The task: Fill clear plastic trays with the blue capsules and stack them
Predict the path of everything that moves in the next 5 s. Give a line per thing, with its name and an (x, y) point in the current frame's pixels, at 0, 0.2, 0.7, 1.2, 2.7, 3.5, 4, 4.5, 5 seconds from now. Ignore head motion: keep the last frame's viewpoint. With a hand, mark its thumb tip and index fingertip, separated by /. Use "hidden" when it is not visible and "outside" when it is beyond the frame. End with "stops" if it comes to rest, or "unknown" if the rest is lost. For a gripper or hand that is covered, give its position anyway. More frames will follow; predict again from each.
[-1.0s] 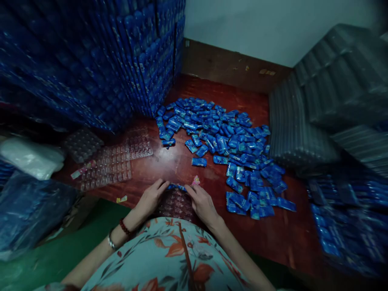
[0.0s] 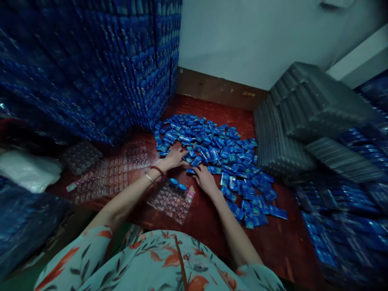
blue capsule: hidden hidden (159, 184) (172, 192) (175, 204) stops
blue capsule: (192, 171) (201, 176) (184, 190) (181, 192) (185, 205) stops
blue capsule: hidden hidden hidden hidden hidden hidden (173, 160) (167, 211) (173, 213)
blue capsule: hidden hidden hidden hidden hidden hidden (184, 162) (187, 212) (182, 215)
left hand: (185, 162)/(188, 154) (183, 158)/(184, 156) (158, 186)/(159, 182) (169, 196)/(175, 192) (165, 182)/(168, 169) (164, 186)/(166, 181) (173, 168)/(177, 164) (161, 216)/(164, 210) (168, 221)/(174, 218)
right hand: (196, 175)/(192, 169) (199, 182)/(200, 174) (193, 197)/(183, 190) (186, 196)/(180, 198) (214, 153)/(217, 146) (188, 169)/(185, 158) (188, 167)/(185, 156) (195, 218)/(189, 210) (184, 219)/(178, 216)

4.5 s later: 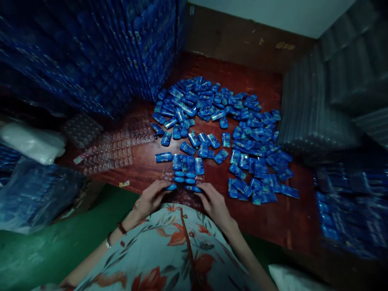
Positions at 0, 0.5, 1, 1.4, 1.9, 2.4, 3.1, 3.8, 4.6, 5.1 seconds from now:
clear plastic tray: (182, 192) (182, 192) (182, 192) (182, 192) (186, 190) (184, 189) (182, 175) stops
blue capsule: (172, 188) (179, 190) (177, 170) stops
blue capsule: (193, 188) (189, 191) (187, 173) stops
blue capsule: (164, 158) (164, 158) (165, 158) (156, 166) (177, 193) (178, 191) (177, 184) (175, 175) stops
blue capsule: (199, 166) (199, 166) (199, 166) (214, 179) (195, 196) (187, 194) (187, 187) (186, 178) stops
blue capsule: hidden hidden hidden hidden hidden hidden (175, 150) (175, 147) (162, 179) (175, 183)
blue capsule: hidden hidden hidden hidden hidden hidden (191, 152) (192, 151) (193, 185) (184, 184)
left hand: (166, 191)/(169, 186) (173, 196)/(179, 192) (166, 162)/(168, 151) (160, 171)/(160, 166) (174, 202)/(179, 191) (175, 199)/(183, 189) (171, 179)/(182, 172) (175, 151)/(174, 144) (157, 183)/(157, 177) (170, 190)/(179, 184)
right hand: (201, 194)/(195, 187) (190, 194)/(184, 191) (202, 168)/(203, 163) (214, 182)/(214, 177) (197, 201)/(191, 197) (187, 199)/(184, 196) (187, 180)/(185, 180) (198, 153)/(189, 152) (199, 190)/(196, 183) (185, 188)/(181, 185)

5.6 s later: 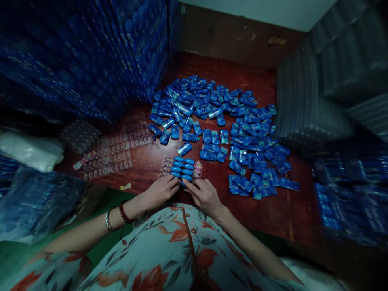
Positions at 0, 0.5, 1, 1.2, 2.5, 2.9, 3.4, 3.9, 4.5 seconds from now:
clear plastic tray: (181, 173) (180, 173) (180, 173) (180, 173) (181, 155) (183, 155) (179, 153) (184, 155) (184, 154)
blue capsule: (184, 150) (188, 146) (154, 177) (167, 185) hidden hidden hidden hidden hidden
blue capsule: (207, 155) (207, 155) (187, 189) (188, 188) (187, 169) (186, 169) (187, 171) (190, 181) (184, 166)
left hand: (175, 189)/(179, 188) (188, 147)/(192, 141) (152, 178)/(152, 171) (161, 189)/(169, 181) unknown
right hand: (194, 186)/(185, 177) (208, 158)/(204, 149) (195, 195)/(189, 188) (193, 192)/(185, 187) (192, 161)/(189, 163) (187, 170)/(183, 161) (188, 168)/(186, 162) (193, 184)/(192, 173) (183, 169)/(182, 162)

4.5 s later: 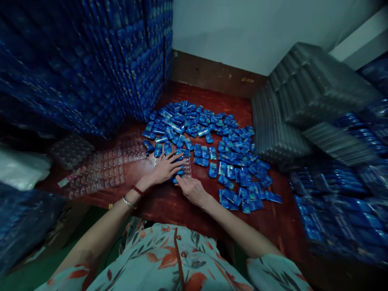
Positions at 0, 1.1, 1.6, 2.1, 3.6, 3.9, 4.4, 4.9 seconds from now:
clear plastic tray: (176, 170) (179, 180) stops
blue capsule: (176, 181) (183, 193) stops
blue capsule: hidden (180, 153) (179, 151) hidden (159, 164) (163, 167) (163, 166) hidden
left hand: (180, 169)/(187, 161) (186, 185)/(191, 172) (179, 153)/(178, 149) unknown
right hand: (175, 184)/(174, 177) (191, 153)/(189, 153) (226, 199)/(220, 195) (245, 251)/(243, 256) (202, 170)/(202, 167) (200, 166)/(196, 162) (198, 175)/(197, 167) (195, 167)/(198, 167)

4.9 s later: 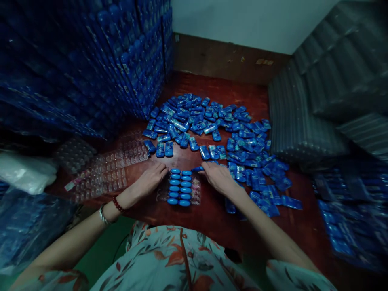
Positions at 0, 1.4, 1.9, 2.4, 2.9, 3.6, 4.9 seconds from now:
blue capsule: (198, 169) (192, 177) stops
blue capsule: (160, 150) (157, 153) (160, 180) (165, 177) (165, 177) (163, 173) (163, 173)
blue capsule: hidden (180, 147) (196, 184) (194, 183) (192, 183) (190, 179) (190, 179)
blue capsule: hidden hidden (145, 146) (145, 146) (145, 146) (145, 143) (140, 167)
blue capsule: hidden hidden (209, 166) (209, 166) (209, 166) (209, 166) (198, 183)
left hand: (163, 174)/(168, 173) (154, 157)/(156, 151) (155, 184)/(160, 180) (164, 184)/(169, 183) (159, 171)/(163, 167) (151, 152)/(152, 144) (133, 166)/(136, 162)
right hand: (200, 170)/(203, 169) (182, 147)/(181, 140) (205, 183)/(200, 178) (202, 183)/(195, 182) (199, 181)/(191, 173) (211, 170)/(212, 161) (203, 186)/(199, 184)

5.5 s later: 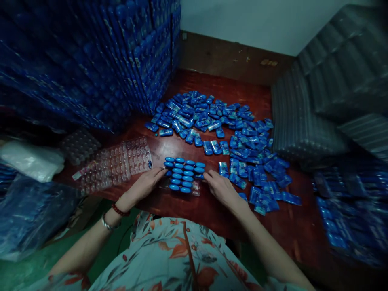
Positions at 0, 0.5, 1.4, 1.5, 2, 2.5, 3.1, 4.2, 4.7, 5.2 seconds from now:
blue capsule: (199, 176) (197, 175) (202, 166) stops
small blue scrap: (149, 164) (149, 164) (149, 164) (149, 164) (149, 164) (149, 164) hidden (156, 159) (254, 262) hidden
left hand: (158, 177)/(169, 171) (163, 174)/(169, 173) (168, 175)/(175, 170) (170, 176)/(175, 170) (167, 172)/(173, 172) (168, 171)/(170, 168) (147, 175)/(147, 165) (141, 173)/(145, 167) (147, 173)/(147, 166) (149, 176)/(152, 167)
right hand: (207, 179)/(201, 179) (199, 179)/(194, 178) (157, 136)/(155, 137) (156, 135)/(153, 137) (157, 137)/(153, 136) (186, 132)/(183, 127) (148, 161)/(146, 163) (160, 155)/(157, 156) (250, 259)/(246, 262) (252, 249)/(249, 251)

